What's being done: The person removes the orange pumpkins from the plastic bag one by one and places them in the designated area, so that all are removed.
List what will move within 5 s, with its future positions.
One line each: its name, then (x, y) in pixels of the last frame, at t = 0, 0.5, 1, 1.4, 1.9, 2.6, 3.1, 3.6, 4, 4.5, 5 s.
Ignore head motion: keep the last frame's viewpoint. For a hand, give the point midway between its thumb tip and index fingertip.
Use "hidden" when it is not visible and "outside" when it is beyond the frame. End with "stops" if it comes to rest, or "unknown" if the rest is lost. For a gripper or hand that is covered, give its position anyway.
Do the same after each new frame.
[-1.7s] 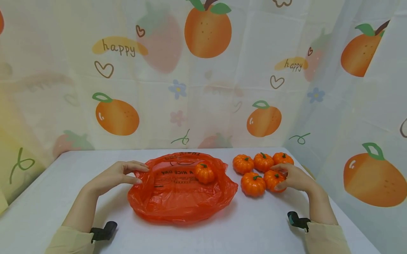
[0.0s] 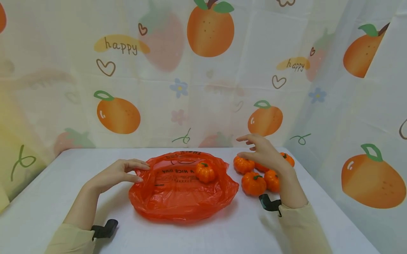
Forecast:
small orange pumpkin: (206, 172) (206, 172) (206, 172) (206, 172) (206, 172) (206, 172) (205, 173) (203, 175) (203, 175) (202, 171) (202, 165)
right hand: (231, 147) (209, 142) (192, 143) (188, 153) (188, 160) (192, 163) (194, 168) (195, 173) (195, 172) (194, 169) (194, 164)

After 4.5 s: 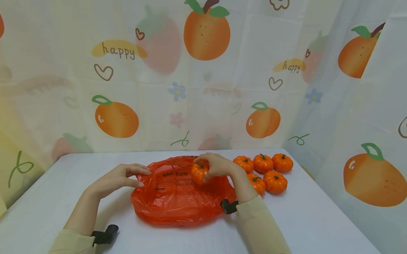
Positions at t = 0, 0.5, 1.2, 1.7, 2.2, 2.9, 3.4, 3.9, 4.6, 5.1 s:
small orange pumpkin: (201, 173) (201, 167) (206, 157) (215, 154) (230, 156) (248, 159) (263, 158) (277, 160) (290, 165) (295, 172)
right hand: (193, 172) (193, 166) (197, 157) (206, 153) (221, 155) (237, 157) (252, 155) (267, 156) (279, 160) (284, 166)

